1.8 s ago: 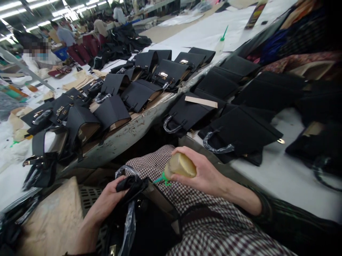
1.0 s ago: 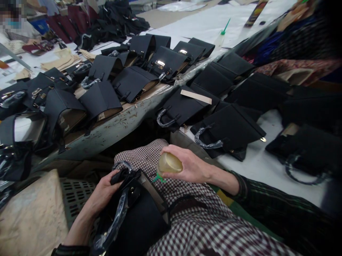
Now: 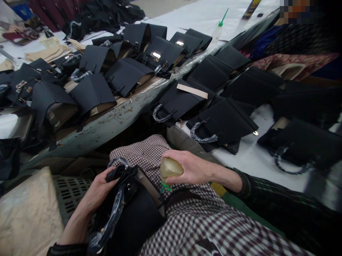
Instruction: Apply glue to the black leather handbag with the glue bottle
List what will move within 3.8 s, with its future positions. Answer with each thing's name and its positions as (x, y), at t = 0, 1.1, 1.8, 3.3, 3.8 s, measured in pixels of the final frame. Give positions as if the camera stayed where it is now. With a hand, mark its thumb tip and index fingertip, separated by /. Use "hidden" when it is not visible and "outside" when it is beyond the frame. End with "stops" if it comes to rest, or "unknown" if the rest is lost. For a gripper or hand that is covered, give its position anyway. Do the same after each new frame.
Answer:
black leather handbag: (131, 212) (132, 214) (133, 214) (122, 201) (123, 201)
amber glue bottle with green nozzle: (170, 170) (172, 173) (172, 171) (173, 153) (161, 153)
left hand: (124, 176)/(122, 175) (125, 177)/(122, 174) (125, 178)/(122, 175) (106, 211)/(107, 199) (112, 211)/(113, 200)
right hand: (166, 183)/(161, 162) (168, 186)/(163, 165) (167, 184)/(163, 162) (167, 161)/(169, 144) (155, 164)/(155, 146)

